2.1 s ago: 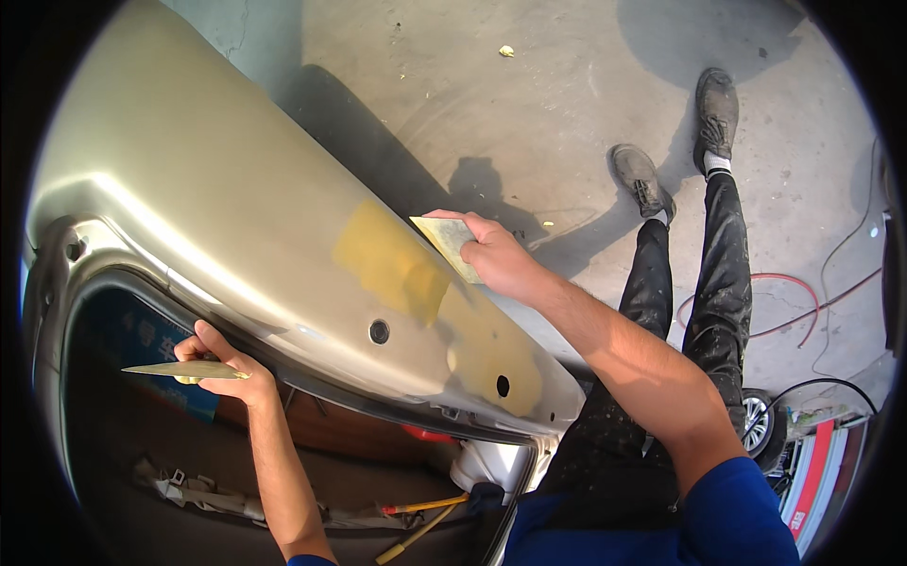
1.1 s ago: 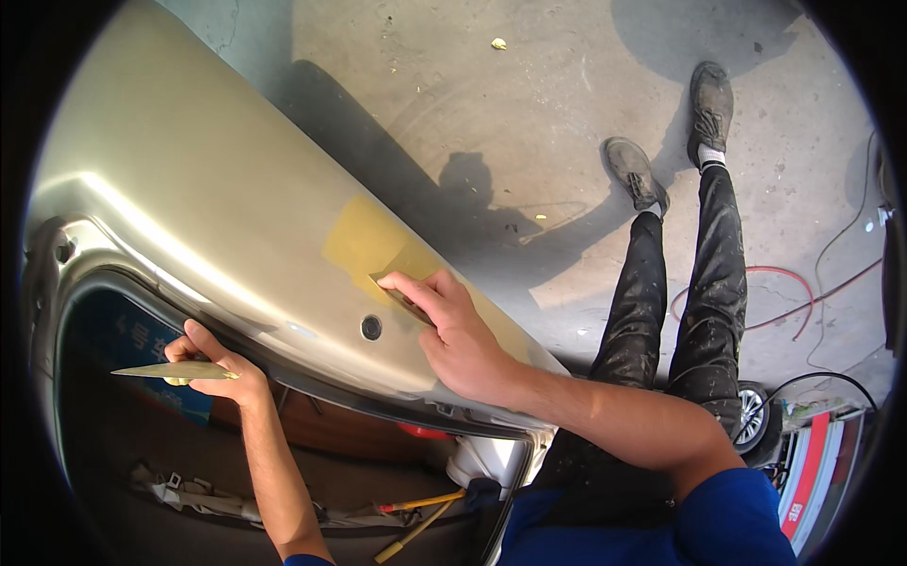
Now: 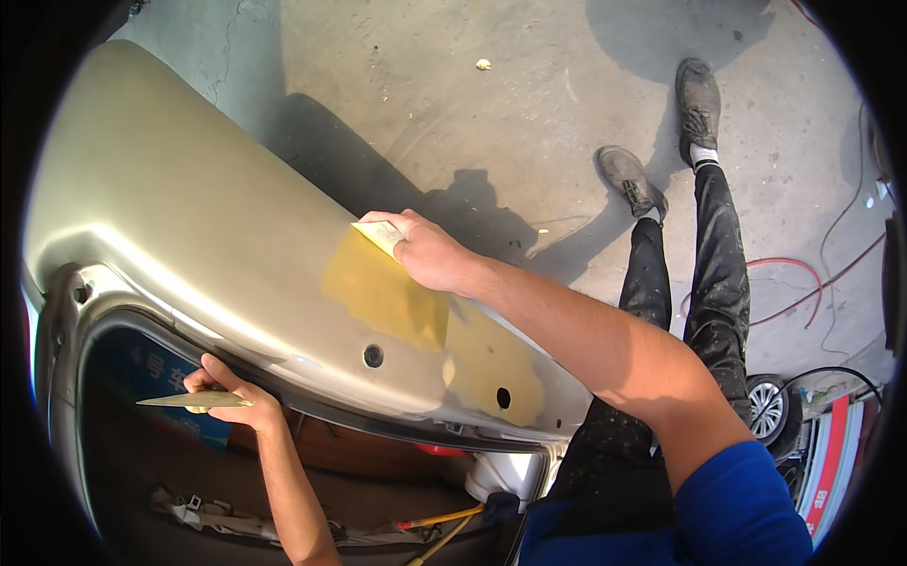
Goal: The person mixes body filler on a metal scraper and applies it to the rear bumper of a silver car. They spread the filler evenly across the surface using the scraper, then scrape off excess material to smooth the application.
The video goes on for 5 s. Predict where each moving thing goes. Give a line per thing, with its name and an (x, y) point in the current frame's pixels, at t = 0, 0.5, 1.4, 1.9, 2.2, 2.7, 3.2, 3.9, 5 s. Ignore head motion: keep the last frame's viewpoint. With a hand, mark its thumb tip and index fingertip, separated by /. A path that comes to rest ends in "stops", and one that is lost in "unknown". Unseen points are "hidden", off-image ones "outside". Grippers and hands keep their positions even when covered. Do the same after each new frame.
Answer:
flat rectangular filler spreader: (383, 239) (345, 301) (415, 258) (360, 296) (406, 275) (447, 277) (420, 303) (465, 289) (465, 281)
right hand: (401, 254)/(360, 234) (386, 325)/(336, 292) (432, 272)/(398, 249) (393, 320)/(349, 278) (429, 300)/(384, 267) (452, 288)/(431, 268) (437, 330)/(407, 296) (474, 301)/(449, 278) (484, 295)/(451, 272)

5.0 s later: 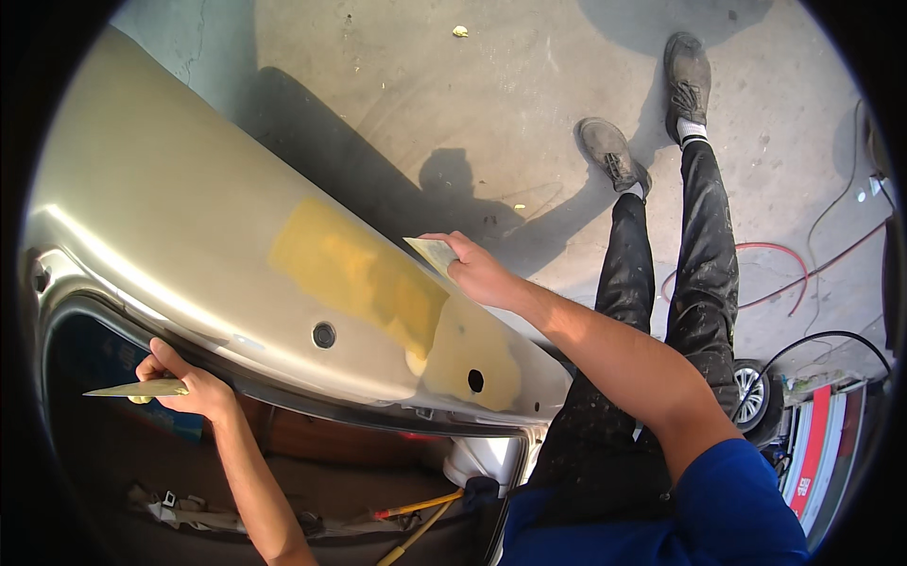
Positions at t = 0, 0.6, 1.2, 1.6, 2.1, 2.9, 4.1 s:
flat rectangular filler spreader: (435, 255) (421, 287) (416, 383) (433, 241) (410, 259) (450, 381) (588, 548)
triangular metal scraper with filler: (142, 389) (143, 389) (144, 389) (137, 395) (126, 394) (144, 375) (521, 445)
right hand: (455, 269)/(420, 245) (436, 314)/(401, 275) (450, 398)/(408, 352) (452, 255)/(420, 232) (425, 275)/(395, 250) (474, 405)/(436, 363) (627, 519)/outside

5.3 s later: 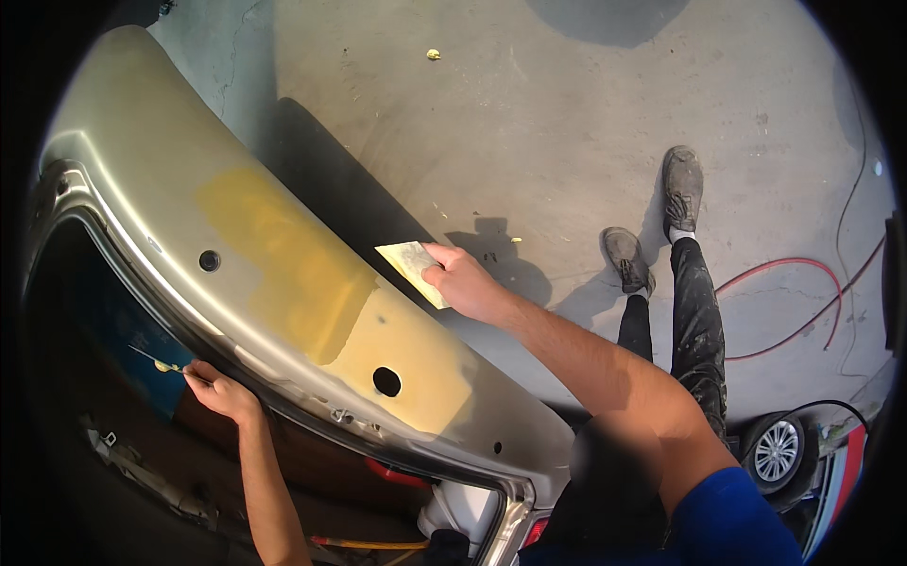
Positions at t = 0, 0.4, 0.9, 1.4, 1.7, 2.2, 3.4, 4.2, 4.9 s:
flat rectangular filler spreader: (414, 269) (379, 257) (367, 270) (321, 359) (400, 259) (373, 257) (392, 263) (315, 349) (415, 275)
triangular metal scraper with filler: (160, 362) (157, 381) (155, 381) (162, 376) (161, 380) (151, 389) (162, 386) (165, 375) (153, 379)
left hand: (192, 361)/(197, 358) (179, 373)/(193, 375) (178, 373)/(189, 372) (186, 369)/(197, 363) (184, 370)/(198, 372) (175, 377)/(189, 374) (185, 372)/(197, 370) (188, 366)/(199, 362) (181, 367)/(194, 367)
right hand: (428, 271)/(407, 254) (397, 264)/(370, 250) (384, 284)/(356, 261) (356, 398)/(315, 343) (413, 273)/(385, 252) (386, 261)/(360, 249) (410, 271)/(386, 253) (352, 393)/(311, 331) (429, 280)/(416, 272)

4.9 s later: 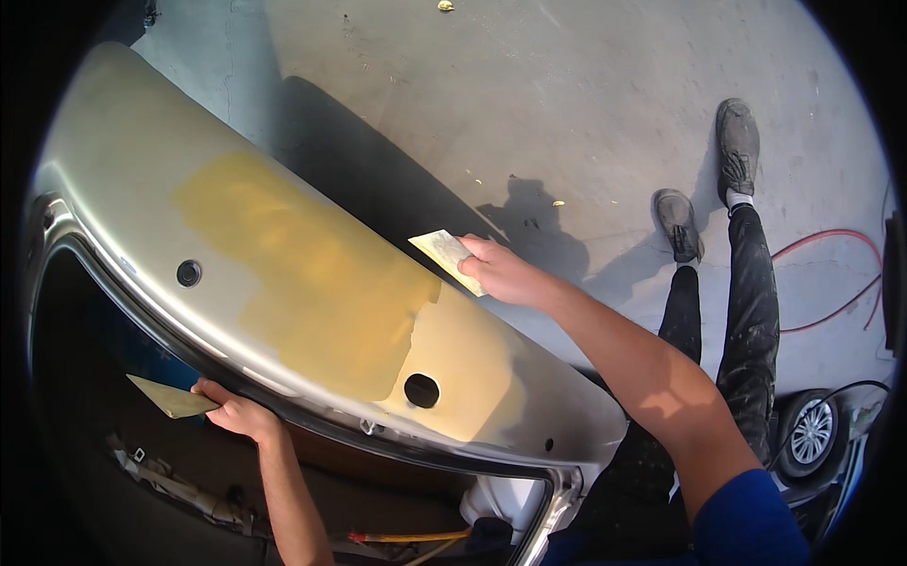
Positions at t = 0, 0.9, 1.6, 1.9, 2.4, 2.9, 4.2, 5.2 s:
flat rectangular filler spreader: (448, 259) (364, 371) (459, 273) (455, 274) (398, 349) (474, 275) (440, 331) (421, 404)
right hand: (465, 264)/(450, 255) (407, 419)/(361, 350) (478, 284)/(452, 264) (472, 283)/(443, 262) (435, 387)/(393, 331) (492, 285)/(466, 262) (482, 352)/(442, 323) (455, 442)/(417, 390)

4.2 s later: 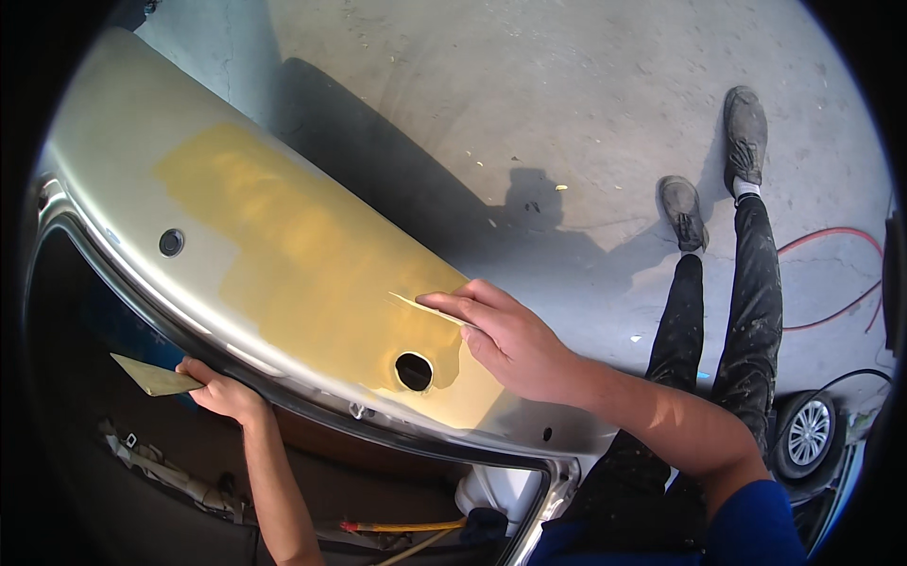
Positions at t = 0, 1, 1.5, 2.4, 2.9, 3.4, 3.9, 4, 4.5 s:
flat rectangular filler spreader: (434, 310) (412, 386) (397, 402) (406, 360) (434, 334) (412, 360) (441, 339) (416, 332) (434, 328)
triangular metal scraper with filler: (154, 378) (157, 375) (182, 333) (191, 292) stops
left hand: (183, 363)/(199, 361) (186, 360)/(201, 354) (206, 335)/(207, 330) (219, 316)/(205, 307) (219, 319)/(207, 312) (219, 318)/(206, 309) (222, 328)/(208, 318) stops
right hand: (477, 333)/(435, 301) (447, 428)/(407, 371) (425, 439)/(388, 392) (427, 393)/(391, 338) (453, 358)/(422, 300) (435, 376)/(406, 323) (439, 350)/(422, 311) (427, 357)/(411, 308) (431, 341)/(421, 283)

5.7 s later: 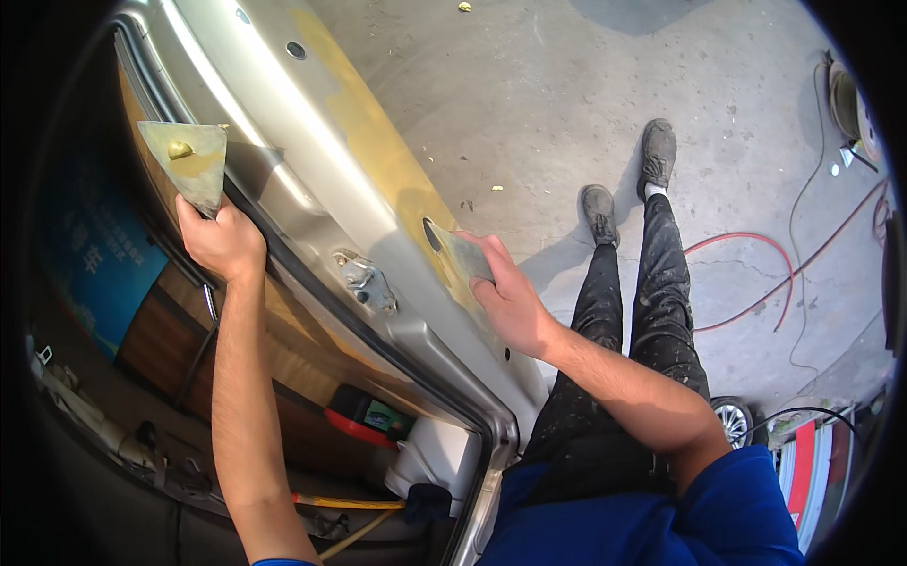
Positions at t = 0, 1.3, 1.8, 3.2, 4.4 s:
flat rectangular filler spreader: (463, 258) (478, 256) (432, 222) (485, 223) (482, 257)
right hand: (484, 279)/(458, 231) (487, 278)/(462, 226) (443, 248)/(426, 200) (504, 228)/(481, 196) (487, 244)/(483, 251)

